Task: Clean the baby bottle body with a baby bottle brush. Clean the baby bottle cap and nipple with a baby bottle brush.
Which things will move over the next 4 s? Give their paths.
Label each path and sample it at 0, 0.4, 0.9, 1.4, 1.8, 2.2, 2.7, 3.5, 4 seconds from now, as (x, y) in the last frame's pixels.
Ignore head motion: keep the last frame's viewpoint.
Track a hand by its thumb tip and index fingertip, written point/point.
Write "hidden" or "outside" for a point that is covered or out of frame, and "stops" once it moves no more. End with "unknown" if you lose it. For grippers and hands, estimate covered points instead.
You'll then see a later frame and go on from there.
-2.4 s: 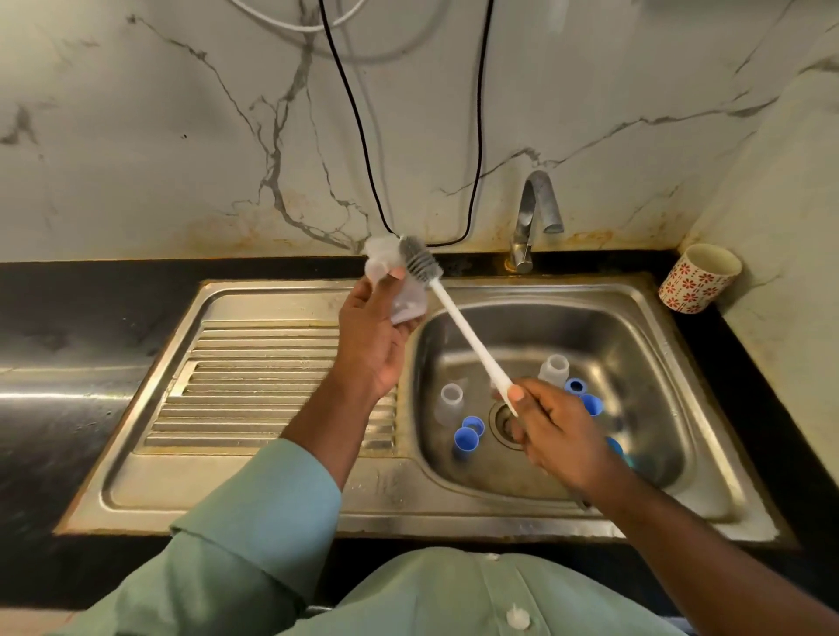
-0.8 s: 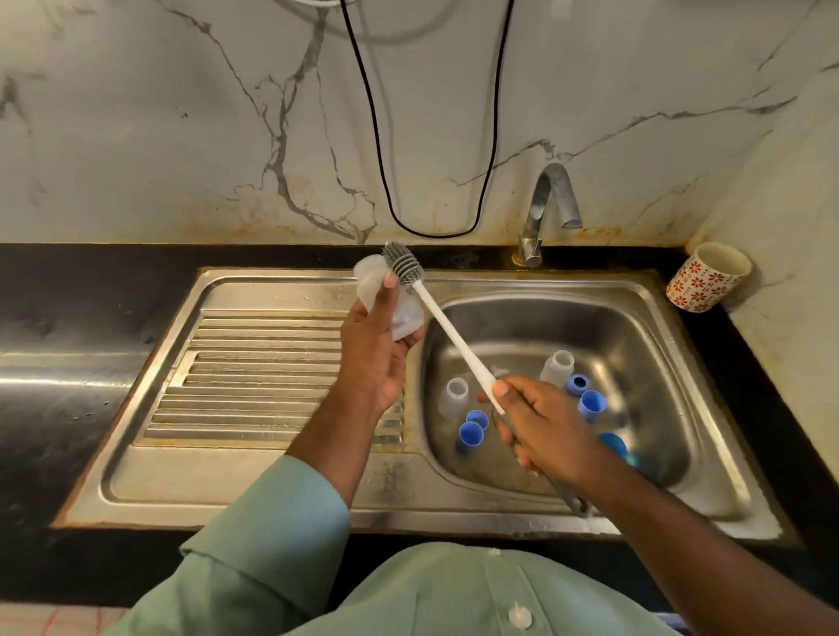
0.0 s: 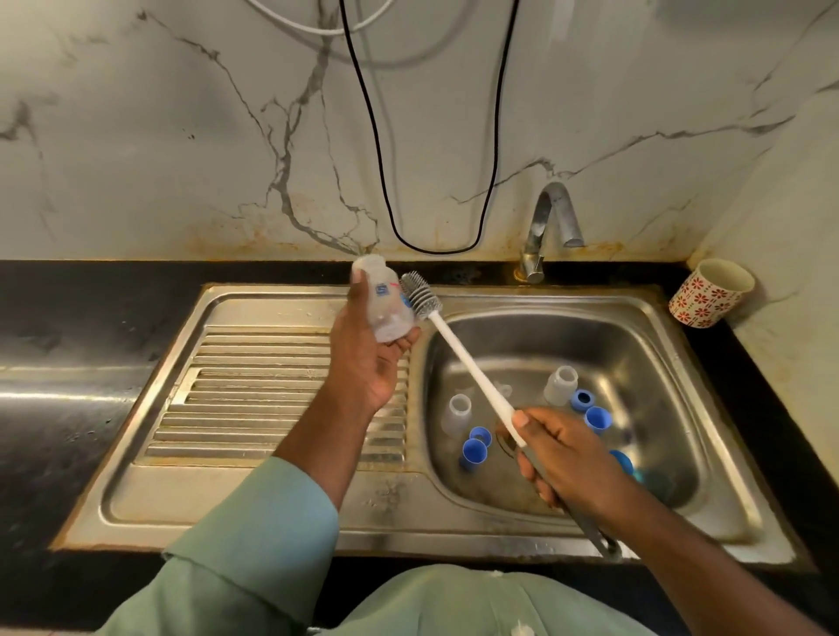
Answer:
white and grey bottle brush: (506, 412) (486, 407) (489, 393) (501, 399) (524, 417) (544, 410) (582, 421) (618, 416) (617, 421)
clear baby bottle with printed design: (384, 299) (368, 309) (371, 297) (374, 296) (390, 298) (417, 305) (456, 318) (503, 369) hidden
left hand: (369, 274)/(386, 284) (372, 288)/(376, 302) (377, 274)/(369, 293) (384, 271)/(385, 283) (426, 296)/(394, 277) (447, 313)/(412, 284) (471, 344)/(463, 289) (519, 387)/(499, 348) (531, 483)/(546, 464)
right hand: (510, 409)/(497, 435) (495, 411)/(483, 434) (498, 402)/(488, 422) (509, 398)/(493, 422) (527, 403)/(507, 431) (552, 400)/(530, 430) (580, 406)/(563, 434) (621, 412)/(616, 431) (619, 417)/(615, 434)

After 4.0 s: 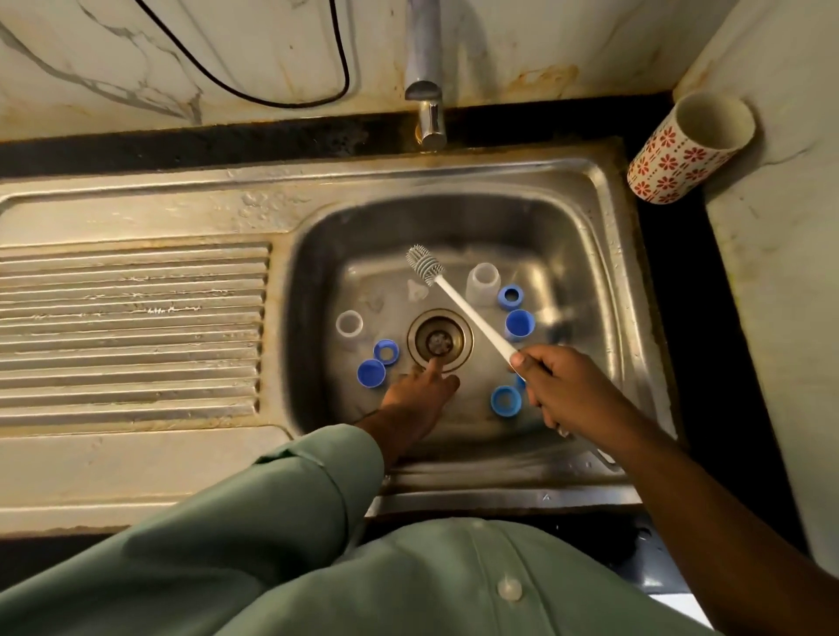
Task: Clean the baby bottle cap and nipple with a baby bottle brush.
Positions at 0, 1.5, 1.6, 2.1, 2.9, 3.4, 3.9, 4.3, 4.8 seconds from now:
white and grey bottle brush: (513, 355) (515, 353) (504, 347) (432, 369) (459, 367) (500, 335) (467, 403) (466, 347) (467, 329)
periwinkle blue bottle collar ring: (385, 351) (360, 255) (351, 263) (254, 266) (274, 256) (279, 267) (279, 253) (274, 247) (253, 252)
left hand: (429, 407)/(450, 383) (355, 235)/(371, 242) (339, 245)/(349, 248) (233, 255)/(247, 239) (260, 239)/(269, 242) (255, 251)/(264, 235) (243, 254)/(230, 205) (254, 243)/(231, 205) (219, 243)/(220, 222)
right hand: (514, 351)/(508, 371) (520, 357)/(512, 346) (507, 349)/(503, 320) (434, 377)/(433, 394) (464, 359)/(486, 402) (495, 356)/(497, 316) (462, 400)/(461, 431) (458, 355)/(485, 375) (456, 327)/(489, 334)

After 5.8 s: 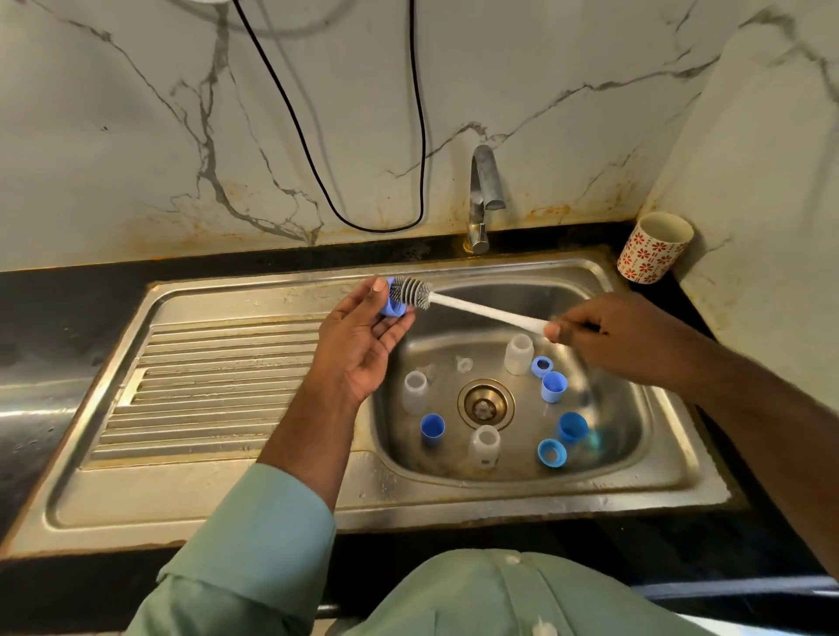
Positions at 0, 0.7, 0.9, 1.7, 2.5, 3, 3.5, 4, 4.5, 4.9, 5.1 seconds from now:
white and grey bottle brush: (540, 327) (534, 343) (532, 342) (527, 359) (495, 363) (495, 364) (512, 367) (511, 379) (509, 368) (507, 379) (507, 388)
periwinkle blue bottle collar ring: (392, 298) (395, 300) (402, 300) (391, 303) (377, 283) (383, 281) (394, 290) (382, 292) (388, 288) (390, 293) (382, 293)
left hand: (388, 288)/(386, 285) (392, 290)/(392, 280) (399, 294)/(388, 268) (389, 294)/(390, 285) (387, 265)/(374, 270) (397, 271)/(375, 272) (403, 284)/(396, 274) (394, 279)/(384, 270) (397, 270)/(389, 270) (398, 267)/(388, 275) (386, 270)/(376, 278)
right hand: (539, 329)/(571, 361) (534, 344)/(540, 368) (530, 340)/(532, 366) (525, 359)/(533, 388) (494, 367)/(502, 395) (487, 359)/(495, 391) (503, 360)/(507, 391) (503, 370)/(510, 404) (504, 364)/(511, 398) (500, 375)/(512, 411) (500, 382)/(514, 418)

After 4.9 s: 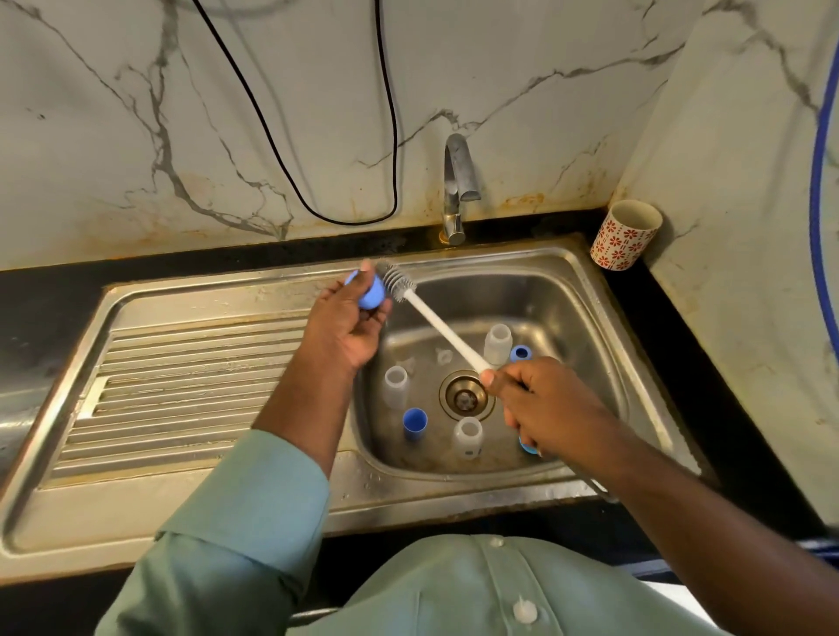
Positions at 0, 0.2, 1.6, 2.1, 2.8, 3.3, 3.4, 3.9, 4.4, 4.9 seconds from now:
white and grey bottle brush: (488, 374) (488, 382) (501, 366) (510, 383) (523, 364) (546, 343) (551, 340) (575, 359) (589, 395) (558, 380)
periwinkle blue bottle collar ring: (366, 290) (357, 290) (377, 291) (360, 285) (405, 363) (424, 397) stops
turquoise bottle collar ring: (530, 443) (530, 443) (530, 443) (530, 443) (530, 443) (530, 443) (530, 443) (484, 390) (427, 323) (427, 308)
left hand: (373, 263)/(363, 271) (360, 266)/(350, 274) (395, 286)/(387, 278) (369, 270)/(376, 271) (435, 380)/(441, 375) (490, 380)/(487, 378) (530, 408)/(519, 400) (530, 428)/(528, 426) (429, 298)/(438, 315) (423, 288)/(424, 298)
right hand: (481, 369)/(494, 405) (481, 377)/(496, 413) (498, 362)/(499, 392) (509, 377)/(520, 408) (523, 363)/(527, 386) (549, 344)/(549, 362) (555, 343)/(556, 361) (579, 361)/(574, 376) (588, 396)/(583, 391) (559, 372)/(571, 402)

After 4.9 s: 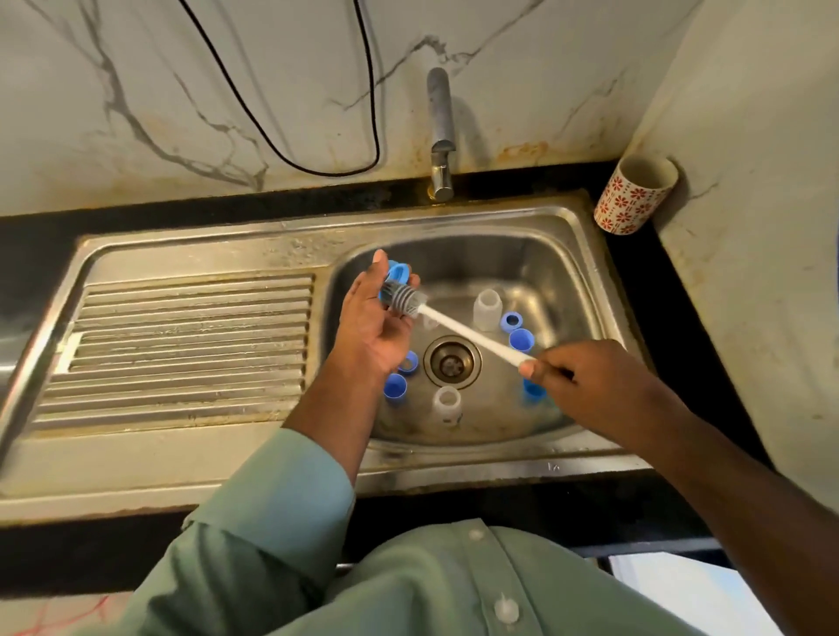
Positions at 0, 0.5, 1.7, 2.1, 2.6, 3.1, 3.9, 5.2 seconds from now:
white and grey bottle brush: (524, 362) (513, 368) (494, 370) (488, 348) (492, 351) (488, 341) (493, 356) (485, 367)
turquoise bottle collar ring: (395, 275) (384, 275) (372, 262) (375, 264) (369, 253) (381, 242) (370, 258) (338, 270)
left hand: (387, 254)/(394, 263) (372, 257)/(385, 263) (371, 253)/(351, 238) (378, 253)/(372, 237) (379, 241)/(374, 237) (378, 238)/(377, 231) (371, 238)/(361, 229) (339, 243)/(352, 242)
right hand: (526, 354)/(537, 386) (511, 362)/(526, 396) (499, 364)/(505, 394) (487, 350)/(480, 372) (484, 347)/(480, 374) (486, 341)/(475, 362) (489, 352)/(479, 378) (474, 354)/(473, 392)

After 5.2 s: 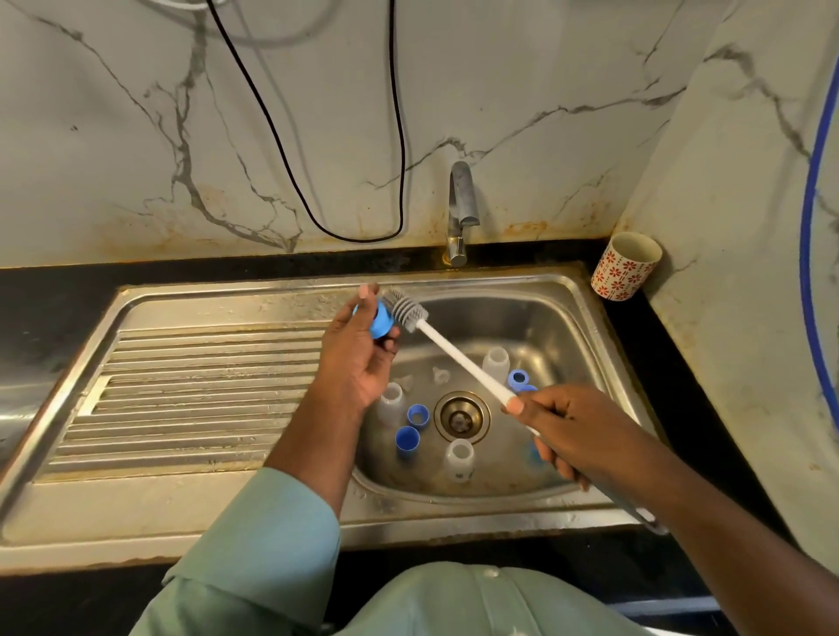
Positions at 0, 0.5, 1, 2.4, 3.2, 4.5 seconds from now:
white and grey bottle brush: (515, 404) (516, 403) (529, 398) (513, 405) (510, 394) (610, 410)
turquoise bottle collar ring: (376, 319) (389, 324) (360, 297) (392, 322) (414, 303) (516, 421)
left hand: (381, 295)/(389, 295) (390, 303)/(395, 299) (374, 279)/(375, 285) (393, 304)/(409, 304) (418, 285)/(420, 283) (529, 437)/(518, 413)
right hand: (504, 393)/(506, 426) (509, 393)/(504, 415) (520, 394)/(520, 424) (508, 401)/(512, 434) (514, 394)/(506, 412) (605, 416)/(605, 416)

